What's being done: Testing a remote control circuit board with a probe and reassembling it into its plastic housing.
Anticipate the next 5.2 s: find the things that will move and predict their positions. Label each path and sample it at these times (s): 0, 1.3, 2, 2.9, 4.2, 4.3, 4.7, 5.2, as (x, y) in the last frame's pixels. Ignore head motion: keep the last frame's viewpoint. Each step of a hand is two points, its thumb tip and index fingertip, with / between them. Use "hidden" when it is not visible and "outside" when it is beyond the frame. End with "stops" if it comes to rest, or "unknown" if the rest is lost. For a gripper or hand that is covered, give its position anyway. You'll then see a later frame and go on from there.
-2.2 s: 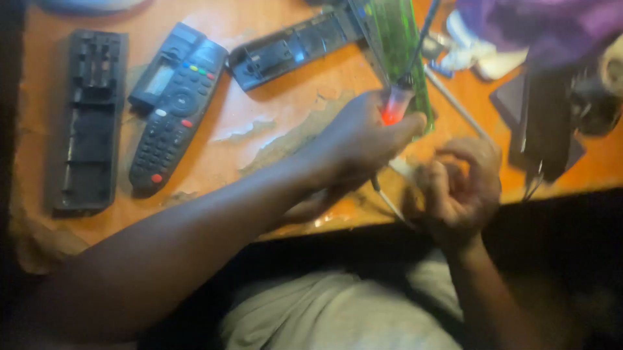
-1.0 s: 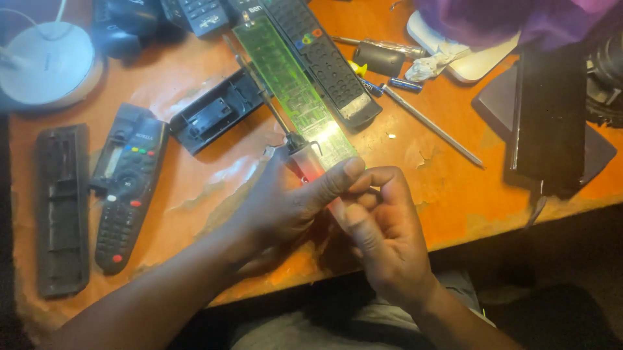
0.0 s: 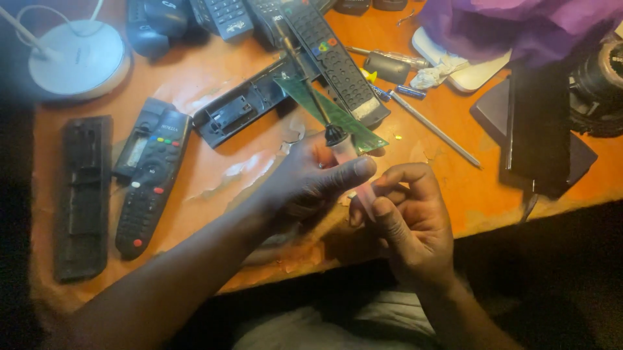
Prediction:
soldering iron with red light: (337, 138) (405, 136) (428, 129) (423, 132) (446, 135) (452, 147) (601, 193) (601, 209)
long green circuit board: (329, 112) (331, 91) (286, 167) (287, 168) (286, 59) (289, 70) (300, 51) (308, 113)
left hand: (373, 166)/(366, 211) (374, 184)/(396, 154) (367, 193)/(370, 177) (376, 194)/(362, 172) (353, 133)/(349, 175) (347, 139)/(358, 154) (338, 122)/(313, 145) (322, 146)/(313, 163)
right hand: (381, 205)/(382, 188) (399, 180)/(400, 176) (418, 178)/(409, 177) (413, 181)/(406, 175) (449, 176)/(436, 154) (459, 192)/(442, 171) (553, 231)/(552, 229) (556, 208)/(534, 246)

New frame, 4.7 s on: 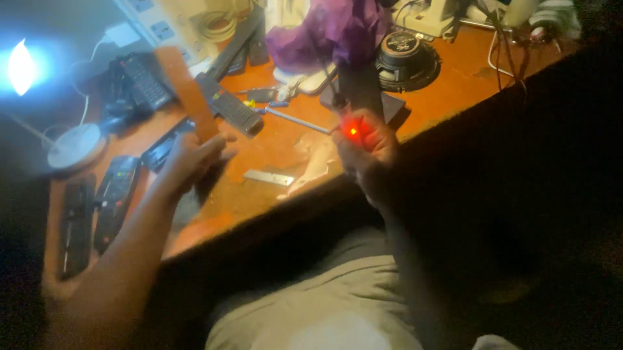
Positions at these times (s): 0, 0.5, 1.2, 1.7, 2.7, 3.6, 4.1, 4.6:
soldering iron with red light: (342, 105) (398, 126) (365, 151) (271, 107) (215, 64) (210, 53) (216, 57) (261, 44)
long green circuit board: (189, 95) (202, 127) (220, 131) (196, 87) (192, 56) (190, 54) (196, 57) (206, 72)
left hand: (232, 131)/(225, 151) (222, 147)/(226, 162) (250, 139)/(250, 149) (228, 111)/(238, 139) (204, 90)/(217, 85) (200, 111)/(207, 102) (204, 111)/(213, 91) (208, 114)/(221, 99)
right hand: (336, 137)/(335, 136) (373, 133)/(381, 167) (354, 163)/(353, 163) (280, 122)/(305, 150) (222, 81)/(232, 101) (210, 73)/(222, 93) (212, 74)/(227, 101) (278, 69)/(285, 79)

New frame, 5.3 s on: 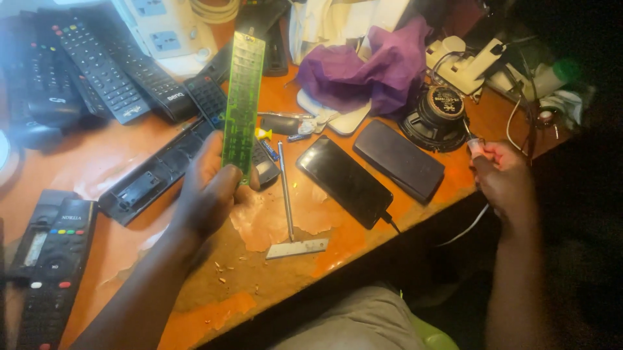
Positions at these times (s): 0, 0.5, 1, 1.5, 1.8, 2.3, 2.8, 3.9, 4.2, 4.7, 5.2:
long green circuit board: (242, 109) (249, 110) (252, 113) (254, 112) (253, 106) (252, 101) (215, 93) (263, 81) (271, 80) (273, 78) (264, 76)
black remote housing shell: (161, 173) (161, 173) (161, 173) (161, 173) (161, 173) (161, 173) (161, 173) (161, 173) (161, 173) (188, 151) (172, 143)
left hand: (239, 174)/(257, 142) (246, 172)/(263, 148) (246, 174)/(262, 154) (243, 176)/(263, 150) (243, 176)/(264, 155) (241, 167)/(257, 148) (219, 147)/(227, 134) (238, 176)/(247, 173) (216, 161)/(240, 155) (201, 171)/(181, 136) (204, 155)/(173, 138)
right hand: (474, 152)/(473, 149) (466, 161)/(474, 146) (495, 135)/(499, 127) (449, 50)/(428, 39) (424, 43)/(414, 39) (475, 30)/(465, 20) unknown

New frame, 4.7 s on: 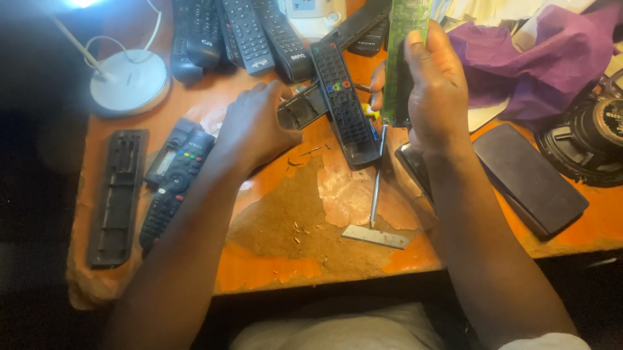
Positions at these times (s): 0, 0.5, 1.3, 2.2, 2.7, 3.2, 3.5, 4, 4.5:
long green circuit board: (403, 51) (393, 47) (352, 68) (342, 56) (363, 56) (391, 41) (385, 38) (377, 39) (384, 38)
black remote housing shell: (292, 112) (284, 100) (282, 89) (276, 85) (284, 90) (317, 109) (311, 108) (307, 106) (309, 103)
left hand: (297, 135)/(289, 97) (305, 119)/(283, 96) (253, 52)/(308, 68) (263, 62)/(296, 75) (313, 85)/(328, 83) (346, 118)/(348, 132) (345, 110)/(343, 131) (346, 109)/(335, 132) (339, 103)/(343, 115)
right hand: (406, 38)/(395, 42) (379, 65)/(382, 41) (368, 76)/(324, 72) (343, 74)/(337, 69) (372, 56)/(353, 44) (396, 60)/(381, 18) (382, 70)/(375, 16) (362, 87)/(359, 29) (377, 79)/(367, 25)

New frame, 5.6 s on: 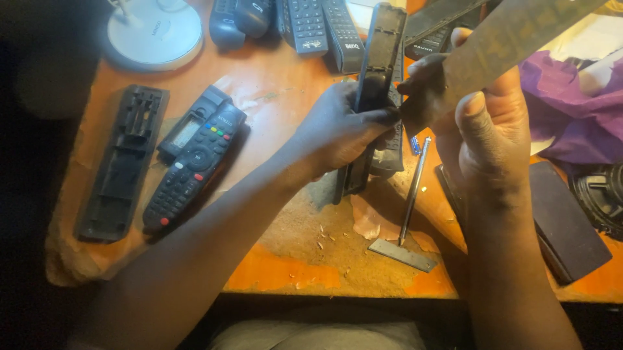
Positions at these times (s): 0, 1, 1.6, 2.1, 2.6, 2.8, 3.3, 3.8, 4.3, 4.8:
long green circuit board: (492, 51) (495, 49) (457, 46) (415, 49) (401, 57) (406, 59) (399, 59) (393, 57) (406, 58) (381, 79)
black remote housing shell: (372, 100) (370, 83) (361, 74) (340, 59) (342, 60) (342, 63) (343, 64) (352, 64) (335, 61) (348, 61)
left hand: (400, 116)/(390, 129) (397, 110)/(387, 125) (404, 79)/(395, 109) (378, 40)/(371, 72) (380, 42)/(377, 68) (382, 44)/(379, 68) (382, 48)/(377, 71) (377, 48)/(369, 87) (350, 41)/(362, 79) (364, 49)/(369, 83)
right hand: (470, 103)/(457, 36) (483, 91)/(483, 20) (420, 93)/(442, 51) (388, 121)/(399, 77) (377, 126)/(389, 80) (380, 124)/(394, 80) (373, 129)/(389, 85) (365, 134)/(382, 91) (376, 128)/(392, 88) (363, 137)/(379, 95)

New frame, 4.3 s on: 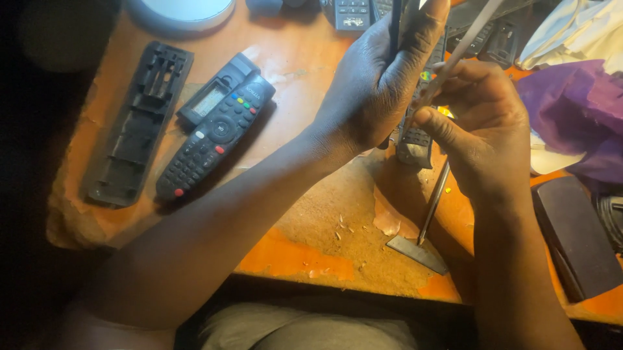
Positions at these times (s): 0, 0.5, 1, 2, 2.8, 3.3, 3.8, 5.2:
long green circuit board: (465, 44) (431, 64) hidden hidden hidden hidden hidden hidden
black remote housing shell: (399, 34) (414, 36) (408, 29) (405, 21) (439, 21) (429, 29) (428, 38) (416, 41)
left hand: (432, 8)/(418, 60) (446, 20)/(426, 65) (436, 18)/(446, 33) outside/(395, 2) (467, 48)/(469, 16) (449, 63)/(423, 101) (454, 57)/(449, 79) (460, 51)/(456, 71)
right hand: (419, 117)/(442, 75) (403, 125)/(424, 82) (396, 128)/(412, 88) (436, 110)/(428, 69) (501, 73)/(424, 91) (487, 65)/(408, 101) (487, 65)/(454, 25) (488, 65)/(428, 58)

